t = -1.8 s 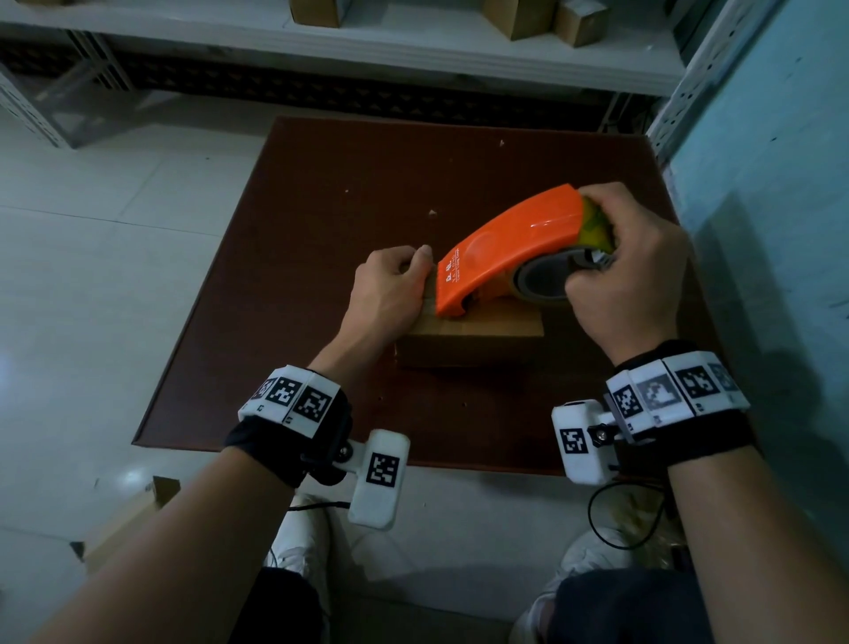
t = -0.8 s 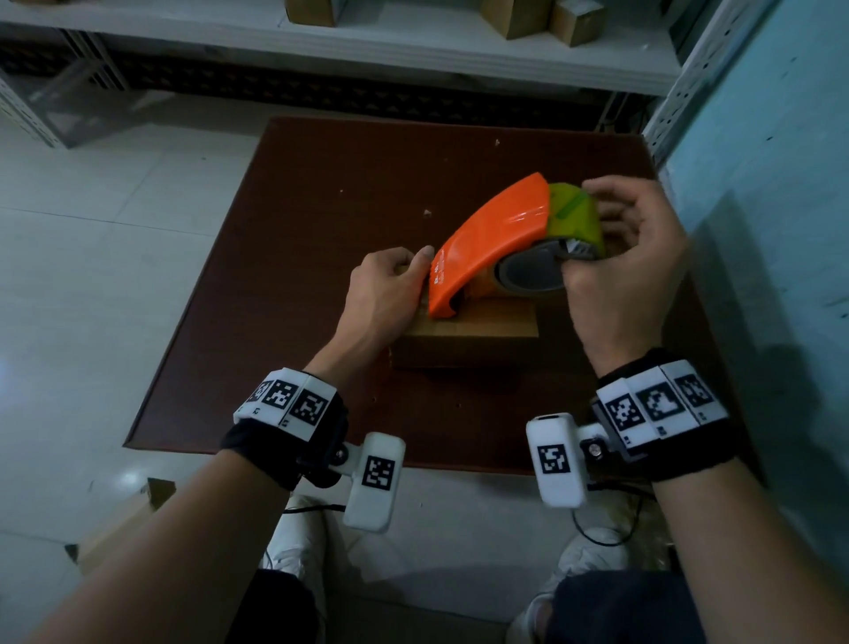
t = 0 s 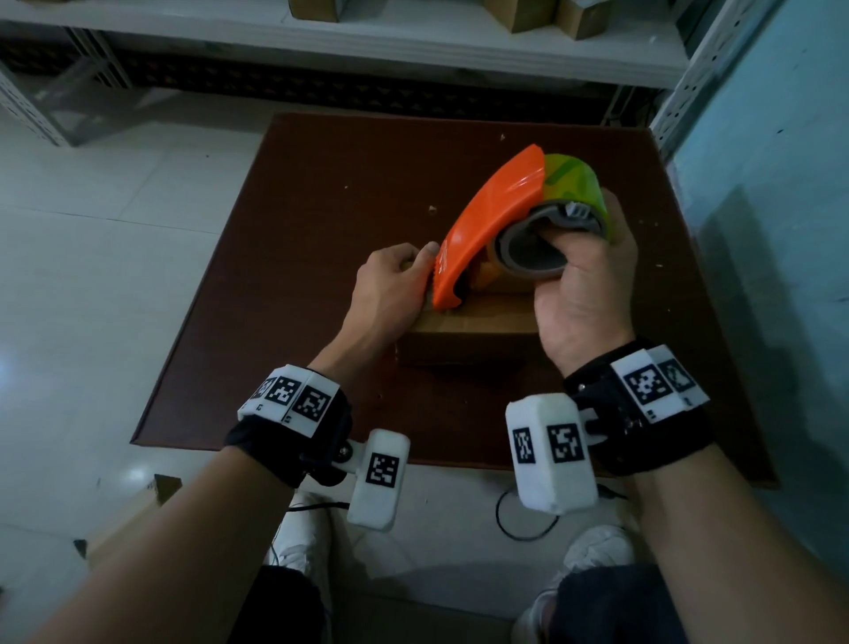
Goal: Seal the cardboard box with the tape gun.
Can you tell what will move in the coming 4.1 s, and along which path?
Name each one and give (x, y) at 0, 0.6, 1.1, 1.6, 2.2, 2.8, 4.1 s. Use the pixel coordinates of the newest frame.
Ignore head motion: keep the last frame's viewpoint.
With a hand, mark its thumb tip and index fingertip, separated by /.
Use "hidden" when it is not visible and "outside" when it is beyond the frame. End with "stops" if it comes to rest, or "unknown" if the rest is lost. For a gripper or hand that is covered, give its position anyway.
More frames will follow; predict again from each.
orange tape gun: (520, 224) (534, 221) (550, 224) (550, 235) (549, 235) (549, 235) (515, 239)
small brown cardboard box: (471, 319) (473, 319) (473, 316) (473, 317) (475, 318) (475, 318) (447, 322)
left hand: (432, 236)/(436, 276) (436, 238)/(436, 281) (437, 238)/(436, 280) (438, 238)/(437, 277) (449, 241)/(440, 263) (453, 241)/(447, 278) (424, 231)/(406, 284)
right hand: (535, 226)/(549, 192) (552, 238)/(568, 190) (570, 228)/(583, 185) (570, 230)/(575, 187) (571, 235)/(569, 197) (571, 237)/(571, 199) (539, 245)/(537, 213)

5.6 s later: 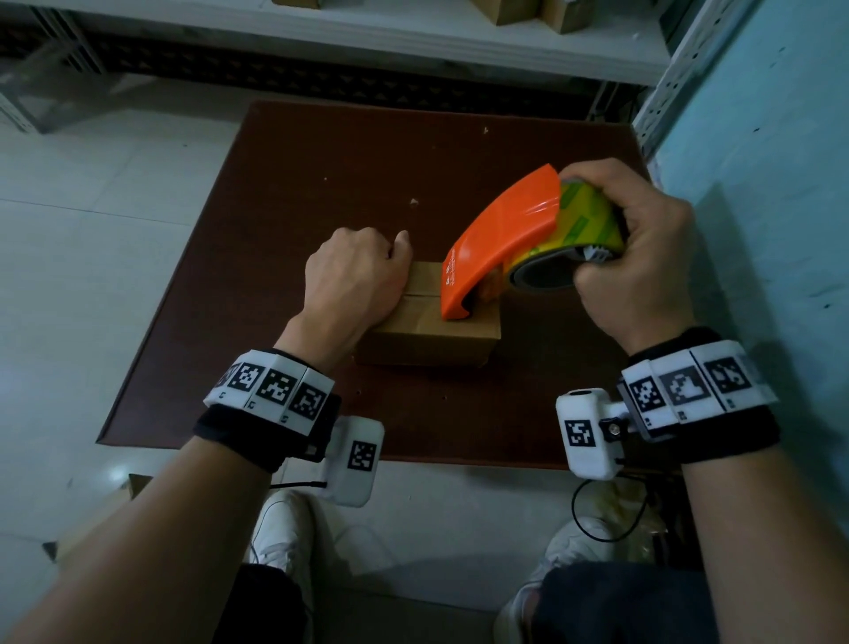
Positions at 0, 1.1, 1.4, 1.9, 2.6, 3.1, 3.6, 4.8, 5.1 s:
orange tape gun: (532, 238) (531, 231) (541, 226) (557, 231) (586, 236) (580, 231) (579, 229) (527, 209) (531, 210)
small brown cardboard box: (428, 315) (428, 315) (426, 315) (425, 314) (426, 313) (424, 312) (421, 311) (369, 304) (370, 304)
left hand: (407, 226)/(387, 280) (431, 238)/(412, 261) (430, 241)/(415, 264) (429, 238)/(413, 259) (435, 241)/(413, 264) (467, 256)/(422, 263) (475, 252)/(443, 273) (427, 241)/(410, 275) (426, 242)/(409, 277)
right hand: (564, 242)/(552, 188) (561, 244)/(557, 170) (561, 247)/(584, 170) (581, 252)/(603, 180) (625, 242)/(619, 175) (606, 228)/(602, 161) (602, 228)/(610, 147) (542, 231)/(564, 194) (551, 245)/(570, 199)

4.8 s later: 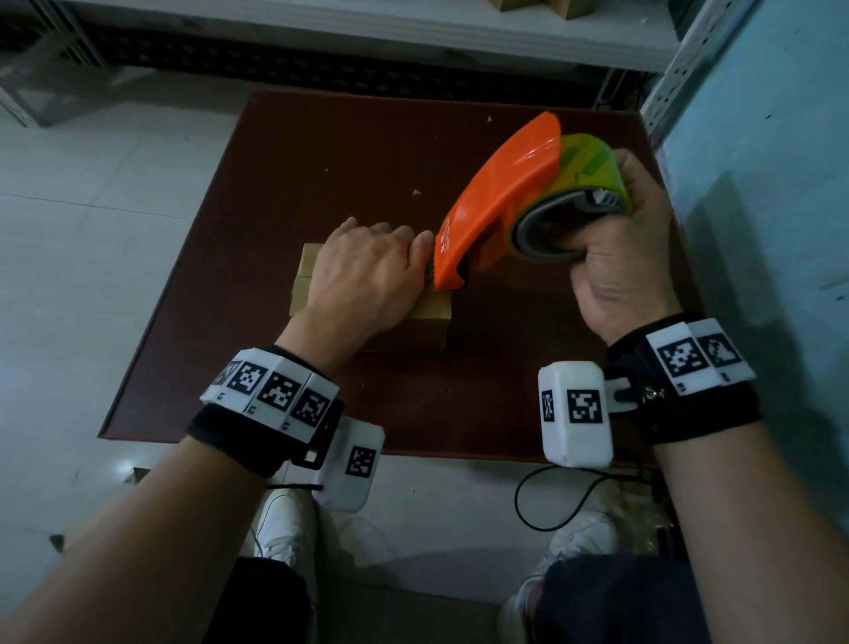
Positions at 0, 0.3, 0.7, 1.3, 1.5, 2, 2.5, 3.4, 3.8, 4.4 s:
orange tape gun: (533, 198) (538, 199) (544, 203) (547, 208) (548, 210) (566, 214) (571, 218) (578, 225) (624, 220) (594, 242)
right hand: (548, 221)/(572, 182) (557, 236)/(578, 187) (564, 240)/(585, 192) (572, 245)/(588, 198) (571, 246)/(589, 200) (589, 250)/(604, 203) (591, 255)/(609, 209) (601, 256)/(619, 208) (637, 257)/(661, 206) (628, 265)/(628, 229)

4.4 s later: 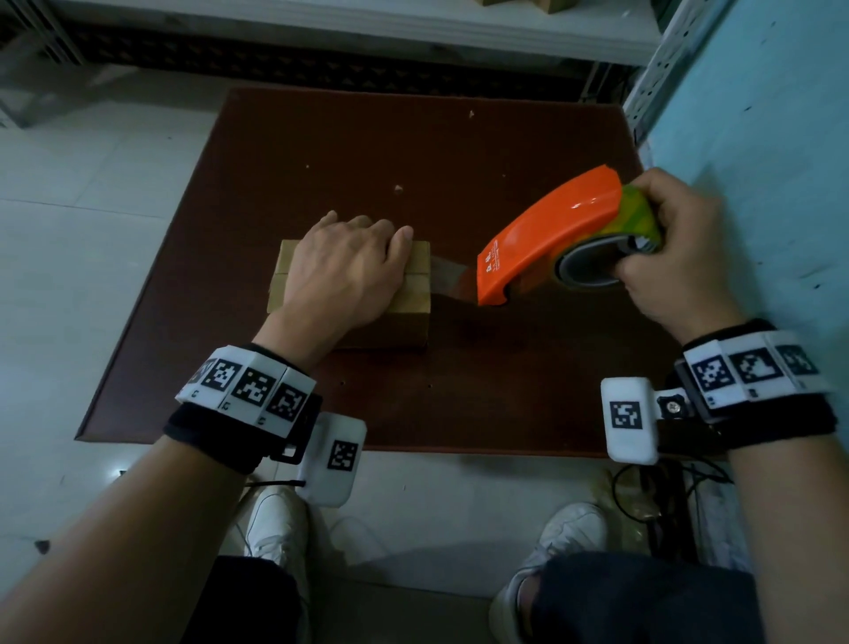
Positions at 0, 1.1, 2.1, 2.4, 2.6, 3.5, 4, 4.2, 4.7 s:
orange tape gun: (570, 234) (508, 248) (492, 249) (495, 254) (488, 253) (460, 246) (456, 246) (466, 257) (521, 216)
left hand: (407, 225)/(389, 261) (407, 226)/(391, 262) (412, 229)/(392, 267) (411, 229)/(393, 267) (411, 228)/(395, 266) (409, 229)/(397, 271) (417, 228)/(402, 272) (411, 226)/(395, 271) (438, 252)/(406, 259)
right hand: (604, 256)/(603, 220) (535, 261)/(531, 228) (488, 188)/(515, 235) (495, 192)/(515, 244) (489, 203)/(512, 246) (438, 203)/(473, 241) (434, 222)/(465, 252) (444, 223)/(471, 255) (521, 202)/(548, 209)

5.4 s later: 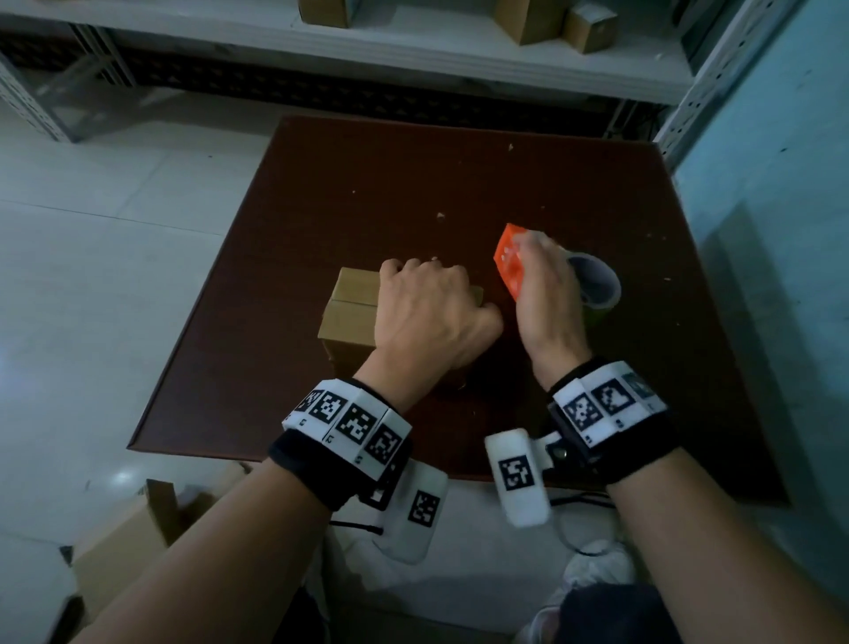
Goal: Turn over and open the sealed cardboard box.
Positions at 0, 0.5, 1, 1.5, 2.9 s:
orange tape gun: (557, 276) (543, 282) (543, 282) (552, 277) (600, 269)
small brown cardboard box: (401, 325) (398, 325) (399, 325) (394, 325) (455, 314)
left hand: (490, 294)/(460, 311) (458, 250)/(459, 271) (461, 254)/(463, 259) (506, 343)/(466, 285) (402, 226)/(429, 260)
right hand: (525, 231)/(516, 228) (488, 254)/(478, 238) (507, 271)/(485, 268) (517, 241)/(504, 269) (498, 273)/(504, 282)

